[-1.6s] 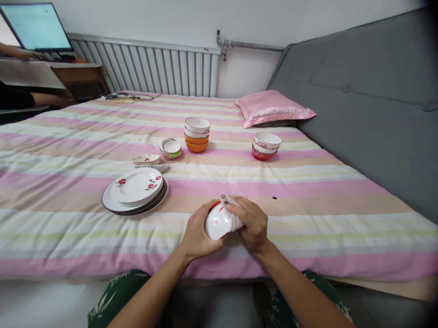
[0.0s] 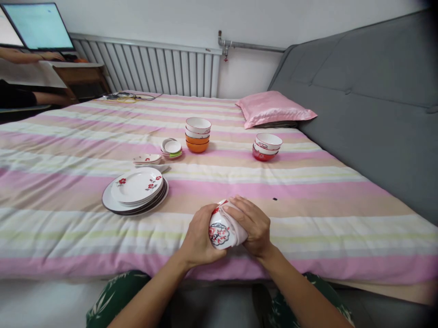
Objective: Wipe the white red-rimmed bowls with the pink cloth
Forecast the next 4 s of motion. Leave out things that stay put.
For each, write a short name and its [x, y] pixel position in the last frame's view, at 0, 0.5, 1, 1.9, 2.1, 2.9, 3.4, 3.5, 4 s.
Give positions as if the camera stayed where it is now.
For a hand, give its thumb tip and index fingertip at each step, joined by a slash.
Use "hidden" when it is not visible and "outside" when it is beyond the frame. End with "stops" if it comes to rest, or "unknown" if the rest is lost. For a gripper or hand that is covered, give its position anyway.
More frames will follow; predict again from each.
white floral bowl with red rim: [223, 227] [225, 221] [225, 221] [224, 220] [226, 219] [222, 224] [225, 219] stops
pale pink cloth: [234, 223] [242, 209] [242, 206] [238, 212] [243, 207] [230, 220] [240, 207] [242, 203] [240, 201]
left hand: [222, 243]/[223, 208] [217, 241]/[220, 205] [221, 242]/[219, 204] [220, 240]/[219, 204] [219, 241]/[219, 204] [227, 241]/[219, 201] [219, 238]/[218, 201] [218, 238]/[218, 201] [216, 239]/[215, 200]
right hand: [235, 218]/[224, 208] [235, 210]/[230, 197] [236, 208]/[232, 195] [237, 207]/[229, 197] [236, 207]/[232, 194] [235, 215]/[223, 205] [237, 206]/[230, 194] [238, 206]/[232, 192] [238, 210]/[231, 193]

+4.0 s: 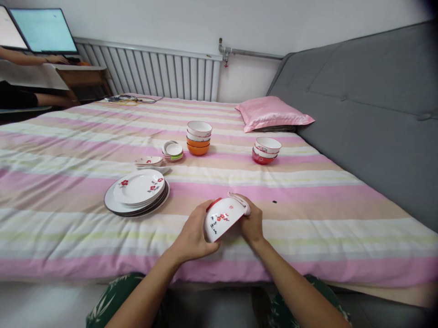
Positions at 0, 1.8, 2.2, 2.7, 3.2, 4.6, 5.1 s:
pale pink cloth: [242, 203] [224, 213] [221, 219] [218, 225] [231, 208] [225, 214] [222, 226]
right hand: [239, 212]/[232, 195] [225, 218]/[217, 217] [222, 218]/[214, 211] [220, 230]/[211, 222] [230, 215]/[234, 209] [224, 225]/[222, 211] [217, 232]/[215, 233]

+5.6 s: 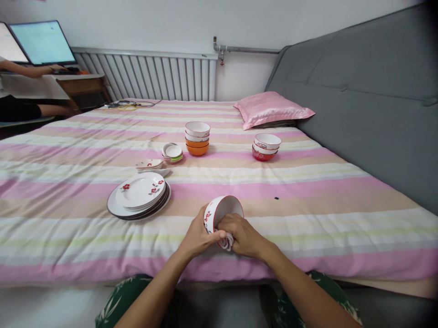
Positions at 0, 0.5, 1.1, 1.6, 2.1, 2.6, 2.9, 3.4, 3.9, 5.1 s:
pale pink cloth: [227, 241] [237, 226] [230, 196] [227, 205] [222, 213] [225, 237] [231, 240] [253, 208] [236, 200] [241, 206]
left hand: [226, 231]/[217, 202] [225, 227]/[215, 202] [224, 222]/[215, 201] [222, 221]/[214, 202] [223, 221]/[214, 203] [224, 223]/[215, 203] [224, 223]/[215, 203] [220, 217]/[213, 203] [226, 228]/[217, 203] [231, 237]/[223, 204]
right hand: [225, 237]/[223, 242] [250, 224]/[244, 228] [231, 207]/[221, 201] [224, 210]/[217, 203] [227, 222]/[221, 212] [224, 230]/[222, 230] [231, 237]/[229, 240] [259, 211]/[253, 206] [242, 207]/[234, 191] [233, 217]/[235, 193]

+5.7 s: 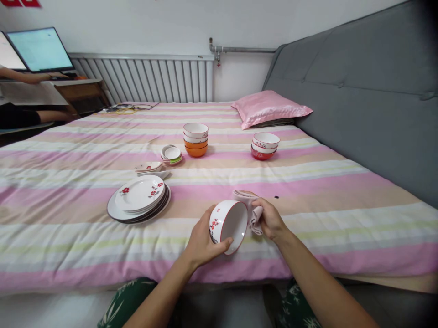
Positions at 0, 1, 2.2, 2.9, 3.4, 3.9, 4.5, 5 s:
pale pink cloth: [250, 210] [239, 216] [235, 201] [235, 212] [237, 206] [238, 202] [241, 214] [238, 217]
left hand: [229, 238]/[221, 205] [231, 239]/[222, 205] [229, 235]/[222, 204] [228, 249]/[225, 209] [228, 248]/[225, 208] [225, 244]/[223, 207] [230, 246]/[218, 202] [226, 244]/[222, 212]
right hand: [250, 202]/[239, 192] [244, 214]/[228, 192] [233, 215]/[236, 188] [234, 218]/[225, 203] [239, 215]/[225, 201] [238, 211]/[228, 198] [242, 211]/[234, 199] [237, 214]/[229, 203]

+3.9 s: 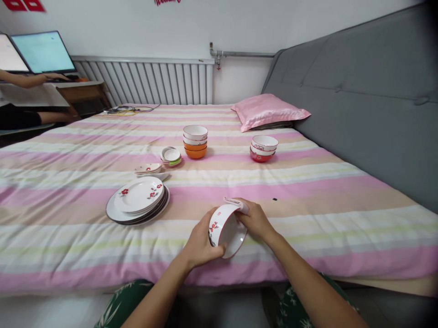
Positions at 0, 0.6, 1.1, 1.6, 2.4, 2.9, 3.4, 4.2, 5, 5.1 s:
pale pink cloth: [237, 204] [239, 216] [236, 219] [240, 208] [249, 214] [239, 217] [243, 204] [236, 209] [246, 213] [244, 212]
right hand: [236, 213]/[227, 200] [240, 213]/[232, 201] [235, 216]/[227, 204] [236, 214]/[232, 199] [243, 210]/[239, 197] [239, 211]/[233, 201] [237, 212]/[234, 195] [234, 216]/[230, 199] [241, 211]/[237, 198] [242, 209]/[236, 197]

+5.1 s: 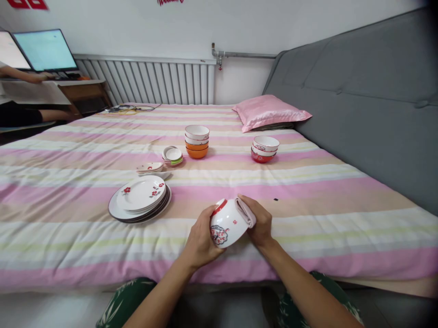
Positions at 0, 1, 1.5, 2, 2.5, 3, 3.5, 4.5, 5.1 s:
white floral bowl with red rim: [228, 223] [224, 223] [222, 224] [225, 230] [234, 232] [237, 232] [231, 226] [218, 221] [218, 223]
pale pink cloth: [246, 211] [241, 209] [234, 221] [227, 229] [248, 229] [253, 218] [250, 217] [228, 217] [226, 218]
left hand: [225, 240]/[220, 207] [222, 240]/[216, 206] [225, 241]/[217, 207] [226, 240]/[223, 211] [232, 248]/[230, 215] [232, 251]/[232, 216] [225, 245]/[222, 210] [222, 233]/[210, 205] [219, 238]/[214, 204]
right hand: [244, 209]/[238, 197] [239, 226]/[233, 195] [233, 232]/[224, 207] [222, 236]/[215, 220] [238, 212]/[230, 204] [242, 201]/[235, 203] [242, 200]/[232, 199] [232, 239]/[223, 208] [233, 224]/[220, 214]

